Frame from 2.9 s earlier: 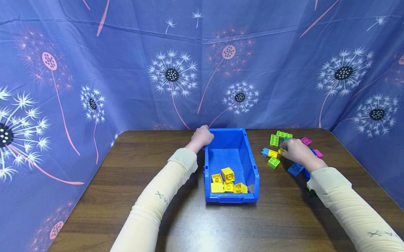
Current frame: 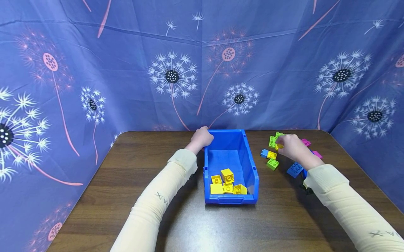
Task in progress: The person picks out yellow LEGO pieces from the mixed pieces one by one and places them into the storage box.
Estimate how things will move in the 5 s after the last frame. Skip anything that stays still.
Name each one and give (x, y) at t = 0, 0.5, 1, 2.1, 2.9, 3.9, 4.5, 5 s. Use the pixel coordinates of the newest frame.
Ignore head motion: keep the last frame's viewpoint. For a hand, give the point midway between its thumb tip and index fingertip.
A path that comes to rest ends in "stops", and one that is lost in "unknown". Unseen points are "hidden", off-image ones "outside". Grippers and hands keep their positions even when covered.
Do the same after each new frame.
small yellow LEGO brick: (279, 146) (276, 143) (269, 140) (248, 149) (233, 168) (228, 187) stops
right hand: (284, 147) (280, 144) (272, 141) (249, 152) (234, 173) (231, 190) stops

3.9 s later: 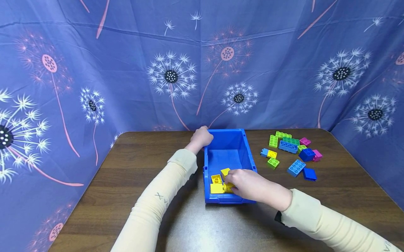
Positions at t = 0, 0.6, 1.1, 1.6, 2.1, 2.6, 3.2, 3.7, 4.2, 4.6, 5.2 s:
right hand: (231, 189) (229, 191) (229, 191) (232, 184) (239, 168) (246, 156) (256, 147) (264, 142) (272, 143) (274, 146) (275, 150)

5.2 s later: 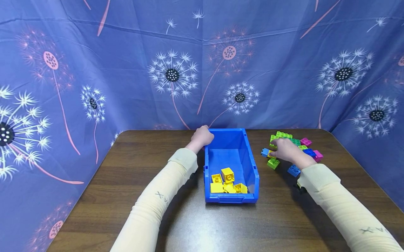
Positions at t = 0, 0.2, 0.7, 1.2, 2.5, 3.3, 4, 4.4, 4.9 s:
yellow square LEGO brick: (271, 154) (271, 154) (272, 153) (272, 153) (268, 148) (262, 144) (254, 147) (246, 154) (238, 164)
right hand: (275, 150) (276, 151) (275, 156) (276, 157) (271, 150) (264, 147) (255, 150) (246, 158) (239, 169)

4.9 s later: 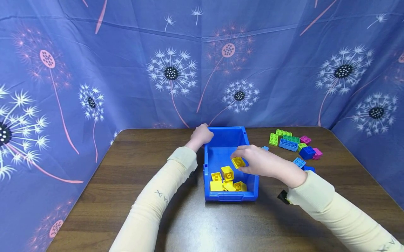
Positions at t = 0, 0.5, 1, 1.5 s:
yellow square LEGO brick: (238, 162) (234, 172) (232, 180) hidden
right hand: (239, 168) (236, 177) (234, 184) unknown

